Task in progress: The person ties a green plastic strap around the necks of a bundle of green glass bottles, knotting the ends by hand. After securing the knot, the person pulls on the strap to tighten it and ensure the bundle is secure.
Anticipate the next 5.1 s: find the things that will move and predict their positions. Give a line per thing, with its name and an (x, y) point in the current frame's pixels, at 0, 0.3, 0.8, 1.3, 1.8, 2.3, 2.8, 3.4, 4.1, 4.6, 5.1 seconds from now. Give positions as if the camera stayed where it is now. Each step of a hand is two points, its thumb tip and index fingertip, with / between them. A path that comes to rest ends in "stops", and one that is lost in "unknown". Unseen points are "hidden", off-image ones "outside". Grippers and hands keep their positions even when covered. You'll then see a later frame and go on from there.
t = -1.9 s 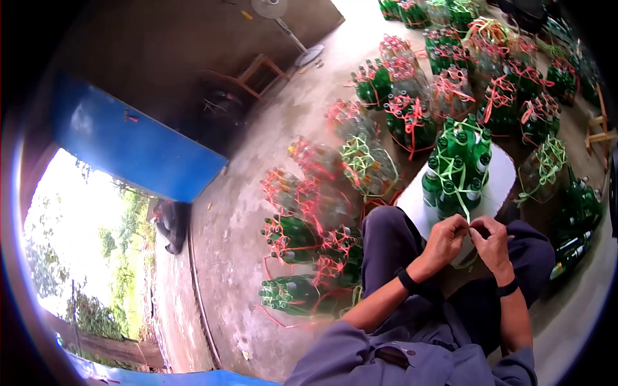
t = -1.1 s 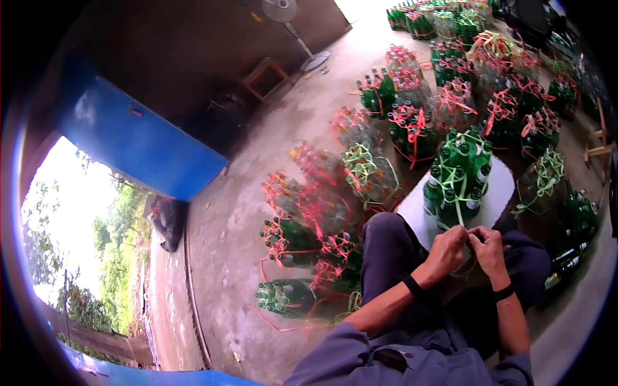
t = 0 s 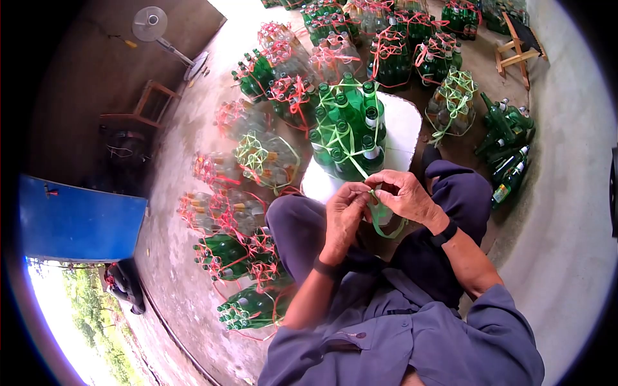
green plastic strap: (372, 192) (370, 192) (369, 190) (364, 186) (362, 188) (362, 189) (366, 192) (367, 184) (370, 182) (378, 176) (370, 166)
left hand: (367, 193)/(369, 188) (364, 189)/(366, 187) (363, 187)/(363, 184) (354, 187)/(354, 182) (352, 184)/(351, 177) (359, 183)/(363, 187) (359, 184)/(362, 189) (359, 185)/(364, 193) (366, 186)/(372, 190) (376, 180)/(380, 182) (364, 168)/(369, 166)
right hand: (379, 191)/(369, 181) (376, 189)/(370, 178) (373, 185)/(371, 179) (372, 184)/(373, 178) (372, 185)/(371, 180) (372, 186)/(371, 182) (372, 185)/(370, 182) (376, 178)/(381, 171) (372, 189)/(373, 185) (383, 186)/(384, 180) (378, 168)/(379, 168)

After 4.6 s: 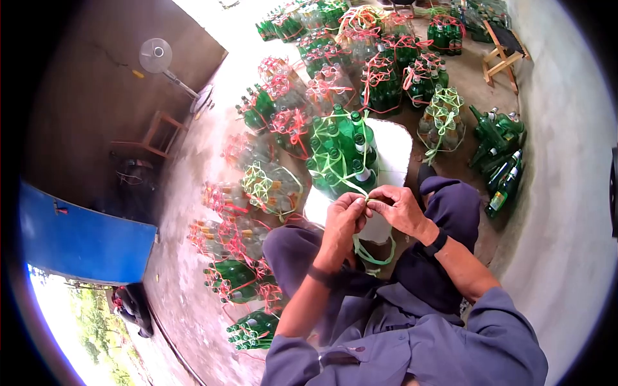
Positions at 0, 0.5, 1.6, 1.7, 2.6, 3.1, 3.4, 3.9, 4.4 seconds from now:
green plastic strap: (365, 194) (358, 186) (373, 183) (374, 182) (371, 176) (374, 176) stops
left hand: (362, 198)/(367, 199) (353, 188)/(358, 186) (369, 190)/(372, 180) (371, 188)/(373, 179) (366, 178)/(369, 178) (371, 180)/(372, 179) (373, 183)/(375, 183) (373, 180)/(374, 182) (371, 176)/(374, 179)
right hand: (370, 202)/(371, 198) (365, 187)/(366, 187) (377, 180)/(376, 187) (378, 181)/(377, 188) (381, 162)/(385, 155) (376, 186)/(375, 176) (383, 183)/(380, 181) (381, 179)/(382, 181) (379, 178)/(380, 184)

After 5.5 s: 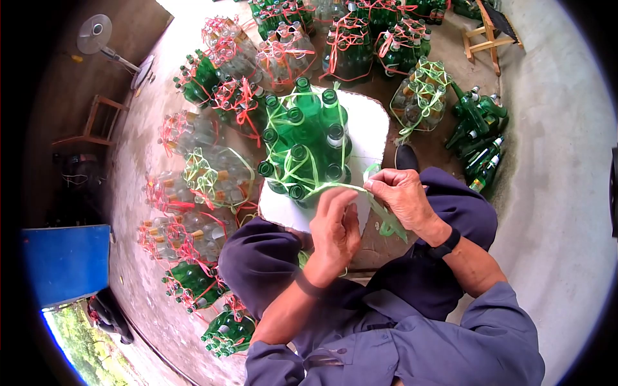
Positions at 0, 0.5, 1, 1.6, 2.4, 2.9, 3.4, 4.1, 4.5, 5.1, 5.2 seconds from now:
green plastic strap: (365, 189) (367, 191) (365, 185) (363, 184) (363, 185) (363, 182) (367, 182) (382, 177) (379, 183) (377, 196) (379, 198)
left hand: (350, 207)/(357, 192) (359, 192)/(360, 185) (366, 194)/(361, 183) (365, 190)/(361, 186) (361, 193)/(362, 185) (359, 190)/(360, 183) (360, 190)/(362, 181) (369, 184)/(375, 169) (349, 197)/(358, 180) (361, 206)/(367, 192) (371, 209)/(372, 193)
right hand: (367, 181)/(364, 185) (369, 180)/(366, 188) (367, 182)/(364, 189) (367, 179)/(363, 185) (370, 180)/(365, 177) (369, 184)/(367, 179) (371, 179)/(369, 178) (381, 174)/(381, 176) (386, 178)/(389, 179) (388, 194)/(387, 193) (384, 195)/(383, 194)

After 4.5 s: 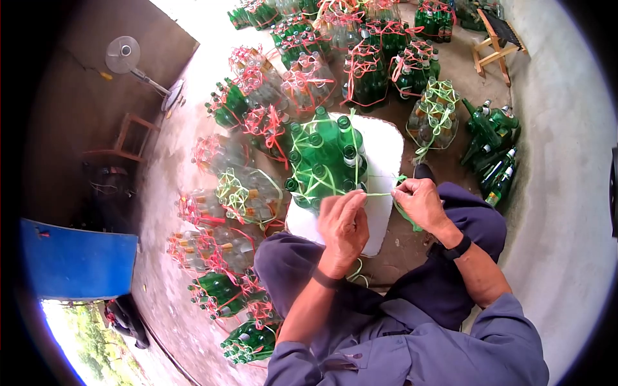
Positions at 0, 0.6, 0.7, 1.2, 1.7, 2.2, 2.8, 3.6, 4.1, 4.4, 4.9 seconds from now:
green plastic strap: (386, 194) (383, 205) (385, 206) (389, 206) (387, 208) (383, 207) (381, 208) (374, 211) (369, 210) (366, 210) (362, 209)
left hand: (360, 206)/(365, 190) (369, 213)/(372, 200) (378, 215)/(377, 201) (383, 213)/(382, 203) (386, 218)/(382, 205) (382, 215)/(379, 203) (378, 219)/(376, 206) (374, 219)/(370, 206) (369, 217)/(366, 215) (367, 216)/(364, 214) (363, 217)/(360, 213)
right hand: (394, 190)/(397, 191) (394, 203)/(394, 203) (390, 204)/(391, 204) (390, 204)/(387, 206) (391, 212)/(385, 210) (389, 212)/(383, 207) (386, 213)/(382, 209) (381, 215)/(377, 211) (376, 213)/(372, 209) (375, 212)/(370, 209) (370, 216)/(369, 211)

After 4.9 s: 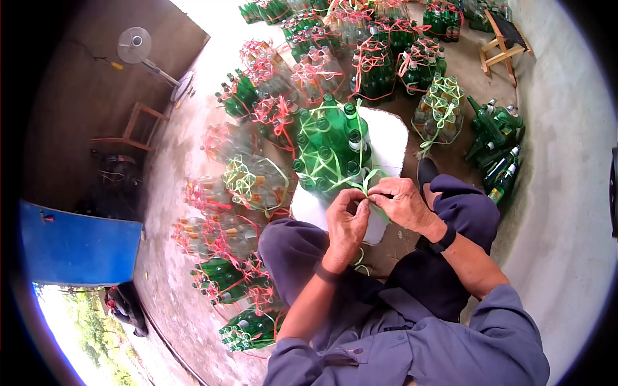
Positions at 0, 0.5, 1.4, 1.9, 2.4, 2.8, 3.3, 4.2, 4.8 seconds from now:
right hand: (373, 196)/(371, 191) (373, 200)/(371, 196) (377, 202)/(376, 204) (372, 197)/(374, 197) (373, 191)/(376, 196) (370, 193)/(375, 192) (370, 191)/(371, 196) (372, 189)/(372, 189) (371, 191)/(370, 190)

